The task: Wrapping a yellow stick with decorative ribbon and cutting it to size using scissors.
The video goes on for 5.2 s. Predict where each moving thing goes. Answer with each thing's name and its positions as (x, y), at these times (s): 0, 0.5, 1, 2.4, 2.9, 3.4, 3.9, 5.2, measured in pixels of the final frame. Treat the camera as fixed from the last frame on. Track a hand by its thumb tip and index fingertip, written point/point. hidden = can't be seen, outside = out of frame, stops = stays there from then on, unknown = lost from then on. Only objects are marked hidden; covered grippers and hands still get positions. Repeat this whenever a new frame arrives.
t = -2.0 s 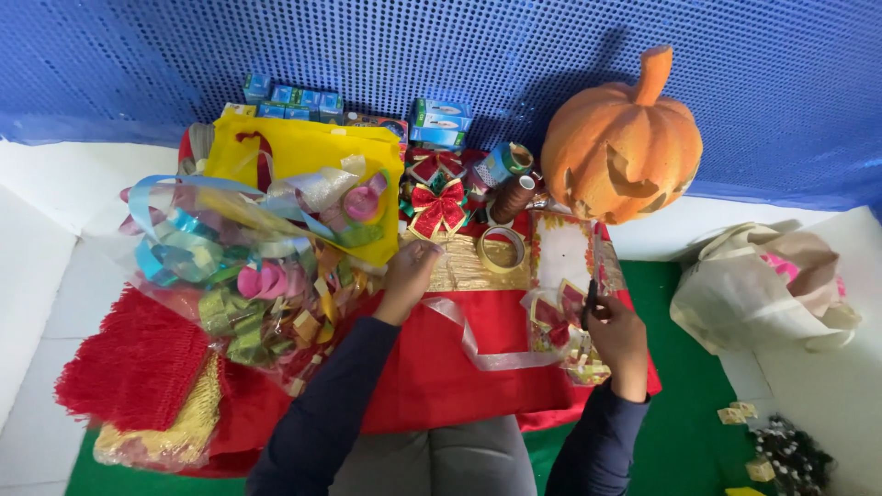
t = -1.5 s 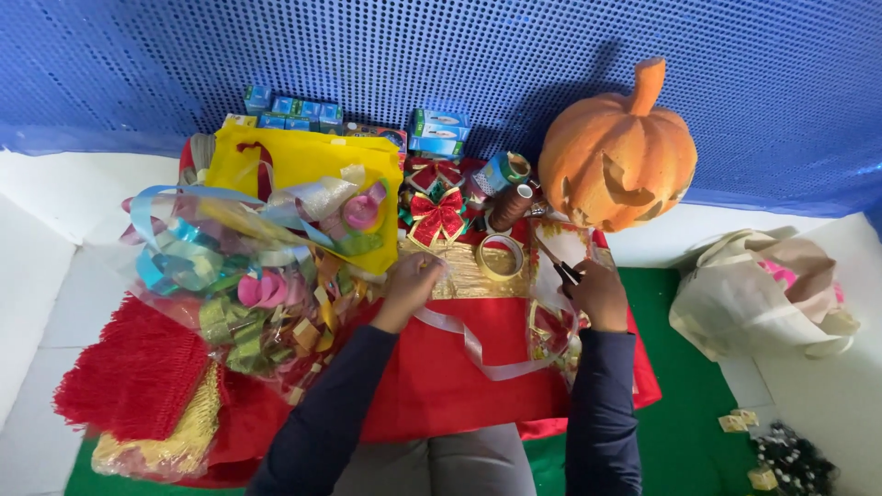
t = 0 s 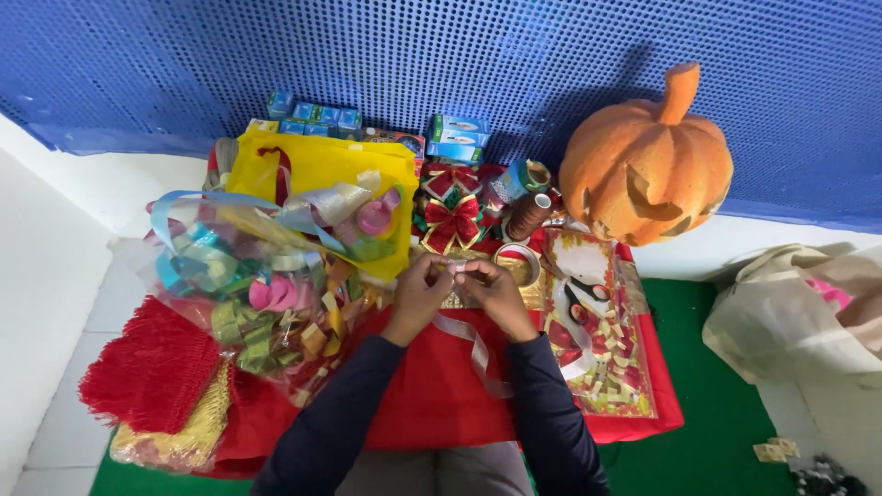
yellow stick: hidden (436, 285) (427, 292) (424, 324) stops
left hand: (450, 269)/(449, 265) (444, 284)/(436, 265) (450, 283)/(441, 262) (443, 259)/(452, 261) (443, 257)/(447, 268) (444, 256)/(447, 272) (441, 255)/(452, 272) (436, 252)/(447, 269)
right hand: (456, 274)/(459, 269) (470, 271)/(470, 269) (469, 269)/(470, 262) (462, 269)/(468, 259) (462, 268)/(468, 259) (465, 268)/(471, 255) (461, 272)/(460, 256) (459, 274)/(464, 252)

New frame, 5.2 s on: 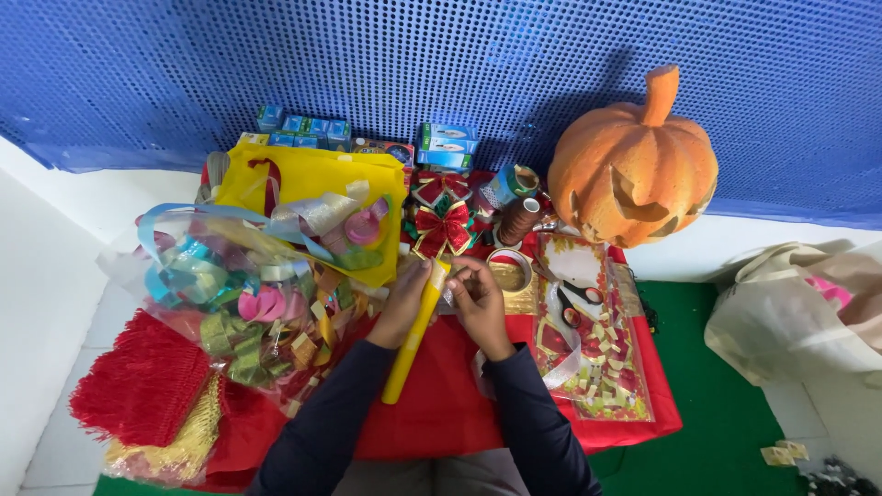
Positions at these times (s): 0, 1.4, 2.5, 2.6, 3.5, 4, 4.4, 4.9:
sheer white ribbon: (480, 366) (479, 368) (469, 369) (468, 368) (461, 358) (467, 357) (471, 361) (472, 362)
yellow stick: (415, 333) (416, 330) (423, 335) (425, 338) (426, 341) (428, 342) stops
left hand: (427, 258)/(439, 275) (429, 254)/(434, 271) (435, 262)/(450, 263) (439, 265)/(453, 268) (445, 271)/(453, 270) (449, 275)/(451, 268) stops
right hand: (451, 279)/(456, 258) (451, 275)/(452, 259) (449, 278)/(459, 260) (448, 280)/(459, 261) (447, 287)/(460, 261) (473, 275)/(467, 256) (460, 276)/(459, 262) (463, 277)/(457, 266)

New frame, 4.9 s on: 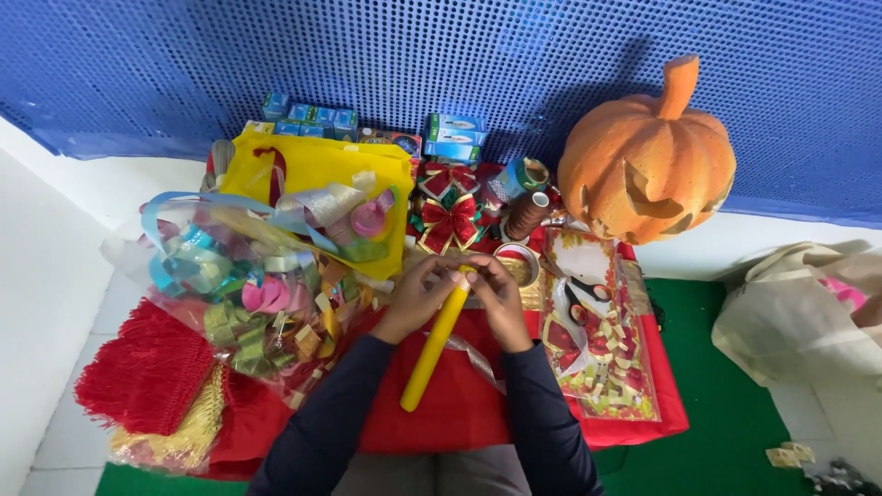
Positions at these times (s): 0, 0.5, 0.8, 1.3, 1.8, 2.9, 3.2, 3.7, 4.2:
sheer white ribbon: (477, 358) (477, 327) (481, 323) (486, 324) (495, 331) (468, 303) (465, 301) (448, 283) (425, 336)
yellow stick: (437, 342) (448, 330) (444, 334) (440, 342) (471, 295) (437, 332) stops
left hand: (459, 273)/(460, 263) (449, 282)/(446, 279) (454, 281)/(450, 277) (475, 305)/(477, 296) (478, 325)/(480, 324) (484, 345)/(490, 336) (488, 343)/(491, 336) (444, 277)/(451, 254) (457, 281)/(460, 276)
right hand: (468, 272)/(463, 261) (484, 266)/(484, 258) (480, 267)/(481, 260) (483, 261)/(478, 261) (489, 259)/(485, 260) (472, 267)/(465, 270) (468, 264)/(460, 266) (477, 266)/(467, 261) (473, 266)/(460, 264)

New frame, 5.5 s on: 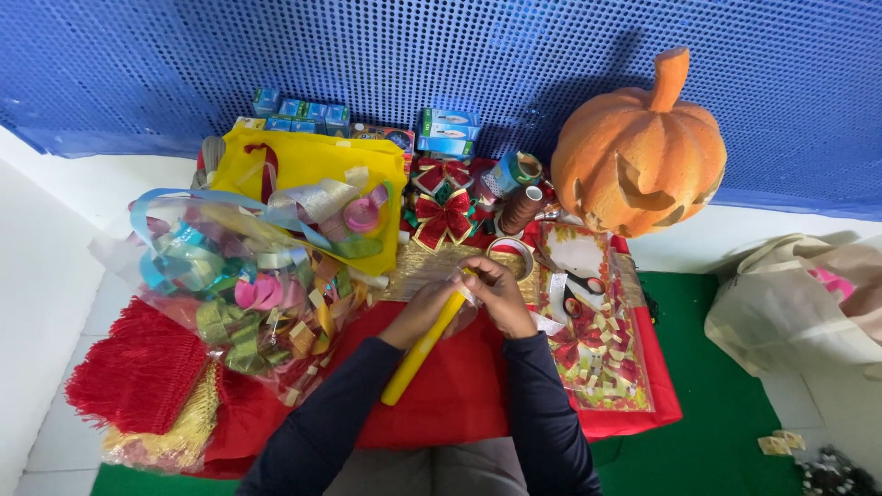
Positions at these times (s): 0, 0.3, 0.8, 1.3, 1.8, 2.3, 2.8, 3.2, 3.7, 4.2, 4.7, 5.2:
left hand: (458, 276)/(465, 300) (454, 269)/(461, 298) (445, 261)/(449, 301) (441, 260)/(455, 294) (437, 258)/(454, 293) (437, 258)/(453, 294) (439, 257)/(454, 300) (443, 261)/(453, 305) stops

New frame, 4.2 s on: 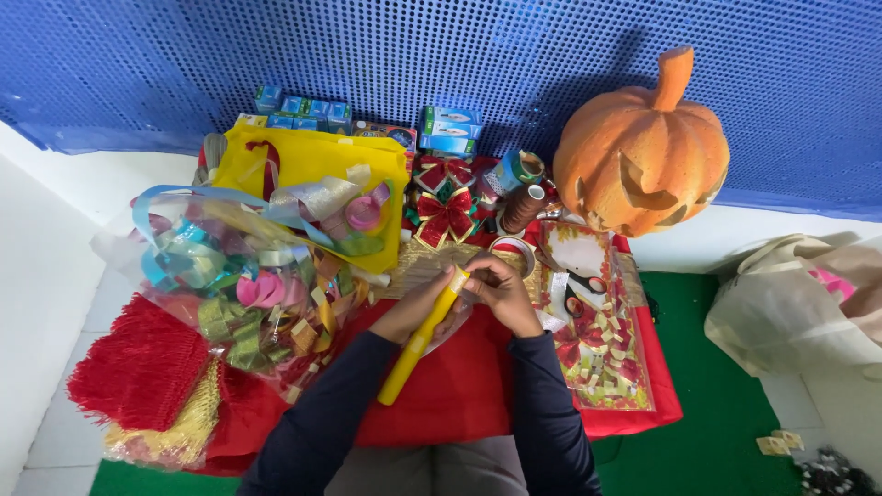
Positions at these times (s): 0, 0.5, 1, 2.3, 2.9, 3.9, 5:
sheer white ribbon: (452, 327) (454, 323) (451, 327) (442, 322) (458, 311) stops
left hand: (453, 264)/(462, 313) (455, 266)/(462, 302) (451, 263)/(457, 302) (453, 261)/(457, 302) (461, 267)/(430, 251) (445, 262)/(458, 286) (457, 265)/(445, 284)
right hand: (463, 279)/(464, 266) (466, 275)/(466, 263) (463, 278)/(464, 264) (455, 284)/(460, 258) (459, 280)/(466, 250) (481, 276)/(472, 262) (471, 279)/(470, 265)

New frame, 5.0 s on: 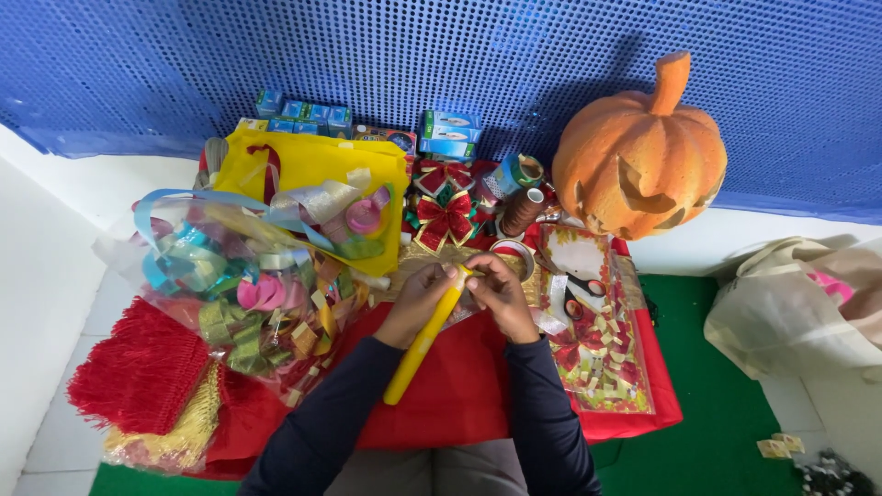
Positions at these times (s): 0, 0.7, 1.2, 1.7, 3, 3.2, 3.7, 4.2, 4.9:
right hand: (470, 280)/(469, 267) (485, 270)/(473, 269) (482, 273)/(470, 271) (467, 274)/(467, 275) (467, 272)/(467, 275) (467, 271)/(467, 275) (466, 272)/(466, 275) (468, 269)/(465, 275) (475, 264)/(467, 276)

